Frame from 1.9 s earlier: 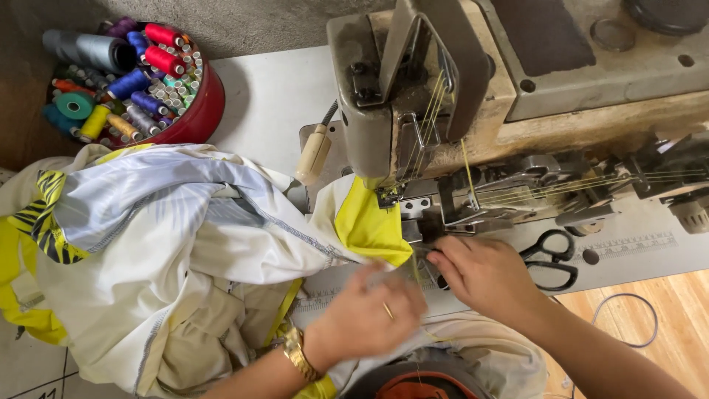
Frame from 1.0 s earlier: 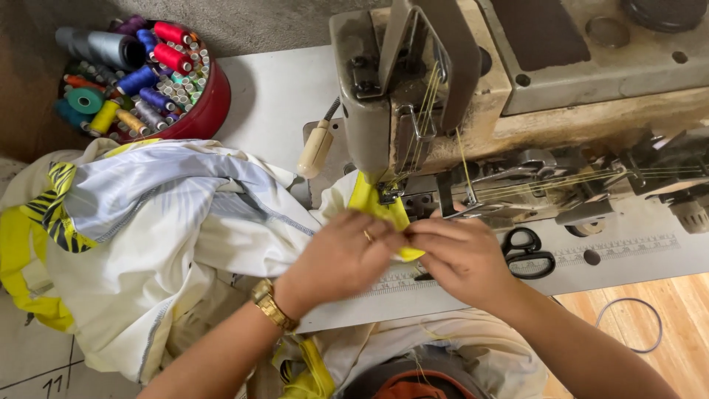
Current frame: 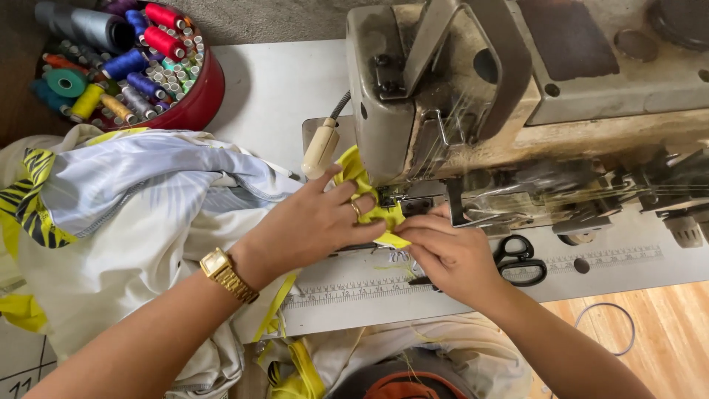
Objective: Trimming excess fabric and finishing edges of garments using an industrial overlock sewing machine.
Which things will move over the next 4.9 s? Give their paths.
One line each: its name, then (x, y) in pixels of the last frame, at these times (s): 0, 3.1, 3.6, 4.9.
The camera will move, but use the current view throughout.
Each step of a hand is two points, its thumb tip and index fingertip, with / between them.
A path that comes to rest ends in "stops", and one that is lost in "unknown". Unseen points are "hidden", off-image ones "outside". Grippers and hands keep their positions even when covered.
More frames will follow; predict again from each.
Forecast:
black scissors: (507, 265) (507, 265) (507, 265) (429, 298)
white jersey with yellow cuffs: (177, 211) (146, 217) (137, 194) (162, 231)
left hand: (352, 218)/(380, 222) (346, 193)/(360, 203) (335, 142)/(340, 149) (318, 252)/(322, 253)
right hand: (405, 241)/(398, 242) (697, 223)/(658, 235) (624, 242)/(639, 190) (407, 289)/(405, 289)

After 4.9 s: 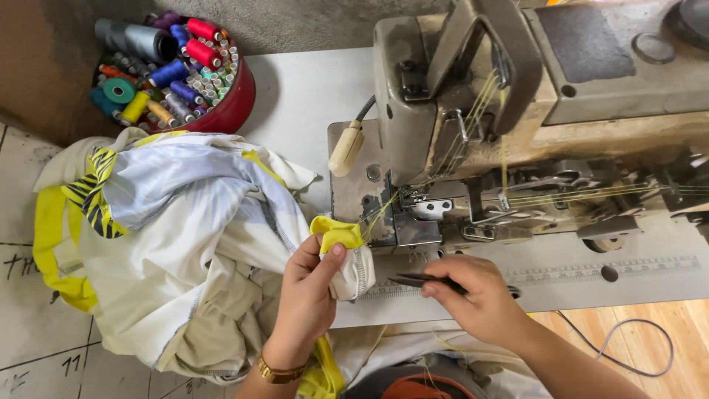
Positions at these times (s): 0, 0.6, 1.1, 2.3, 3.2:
black scissors: (445, 284) (420, 314) (425, 309) (461, 298) (515, 275)
white jersey with yellow cuffs: (199, 222) (206, 216) (202, 216) (210, 220) (184, 228)
left hand: (340, 247)/(343, 248) (351, 255)/(355, 241) (338, 260)/(345, 254) (347, 268)/(358, 265) (281, 250)/(276, 249)
right hand: (425, 284)/(423, 285) (388, 270)/(387, 288) (404, 264)/(392, 281) (470, 306)/(442, 297) (438, 295)/(450, 282)

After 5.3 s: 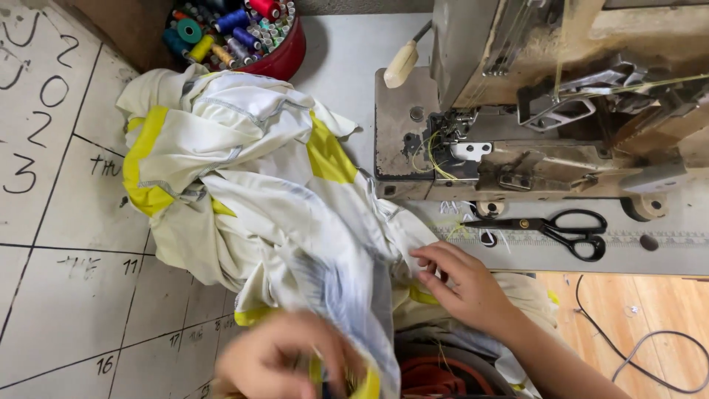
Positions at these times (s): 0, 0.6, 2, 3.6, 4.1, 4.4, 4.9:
white jersey with yellow cuffs: (305, 227) (271, 204) (235, 134) stops
white jersey with yellow and black leaf print: hidden (416, 328) hidden (342, 185) (315, 138) (341, 153) (342, 149)
left hand: (315, 373)/(329, 352) (230, 191)/(207, 178) (252, 346)/(243, 306) (301, 179)/(293, 168) (128, 6)/outside (276, 145)/(273, 154) (395, 139)/(362, 86)
right hand: (421, 275)/(409, 255) (411, 271)/(398, 244) unknown

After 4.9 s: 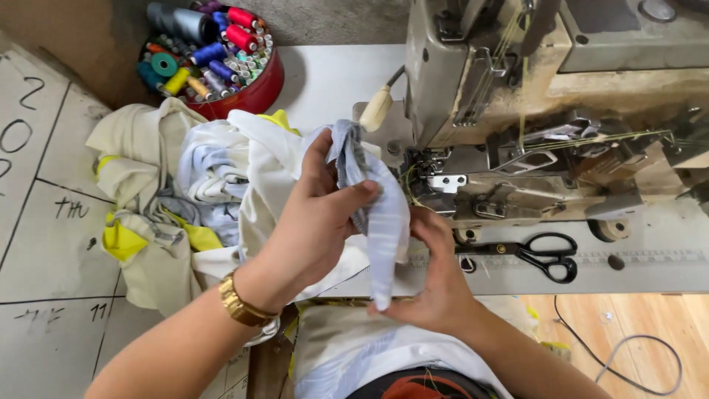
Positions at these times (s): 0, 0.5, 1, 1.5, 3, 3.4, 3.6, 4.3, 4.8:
white jersey with yellow and black leaf print: (321, 194) (331, 205) (332, 201) (335, 216) (337, 240) (278, 221) (313, 215) (337, 199) (348, 204)
left hand: (372, 184)/(339, 130) (420, 283)/(394, 260) (402, 257)/(401, 250) (359, 291)/(361, 279) (355, 349)/(351, 350) (295, 266)/(298, 247) (403, 181)/(398, 177) (430, 126)/(429, 118) (429, 128)/(434, 103)
right hand: (376, 304)/(419, 220) (448, 254)/(442, 255) (431, 259)/(437, 275) (479, 254)/(464, 257) (483, 244)/(469, 231) unknown

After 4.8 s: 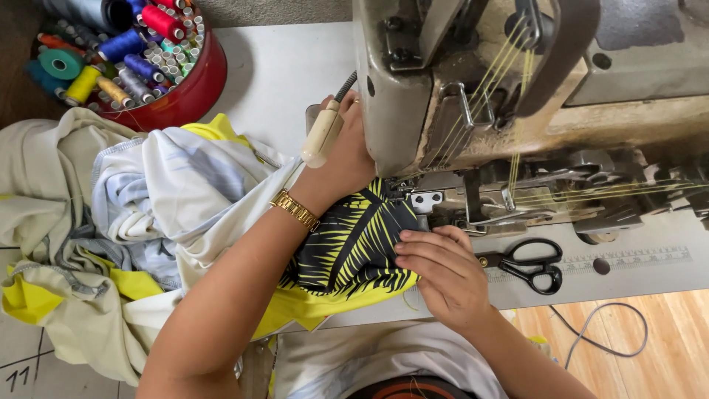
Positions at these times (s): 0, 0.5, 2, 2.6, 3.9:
white jersey with yellow and black leaf print: (305, 249) (300, 244) (237, 280) (255, 294) (298, 231)
left hand: (398, 142)/(404, 112) (377, 128)/(371, 107) outside outside (369, 117)/(366, 104)
right hand: (421, 265)/(397, 263) (407, 246)/(391, 245) (381, 324)/(375, 320) (400, 344)/(379, 330) (400, 233)/(387, 229)

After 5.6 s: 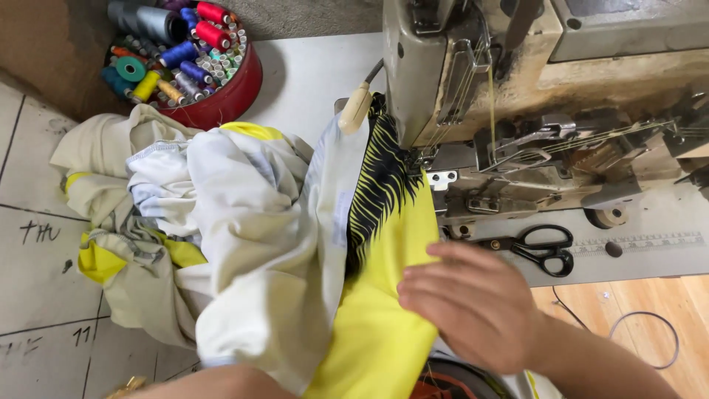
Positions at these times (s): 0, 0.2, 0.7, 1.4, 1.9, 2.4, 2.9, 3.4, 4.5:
white jersey with yellow and black leaf print: (316, 244) (330, 208) (340, 226) (338, 210) (341, 208) (315, 199) (296, 226) (314, 239) (353, 208)
left hand: outside (396, 258)/(416, 254) (391, 146)/(396, 119) (382, 108)/(391, 98) (370, 113)/(358, 126) (300, 275)/(296, 262) (201, 381)/(212, 315) outside (384, 122)/(387, 102)
right hand: (416, 308)/(401, 302) (444, 337)/(427, 324) (442, 297)/(421, 286) (446, 232)/(418, 231) (429, 198)/(413, 202) (434, 205)/(409, 205) (407, 229)/(396, 228) (404, 306)/(395, 298) (443, 268)/(417, 260)

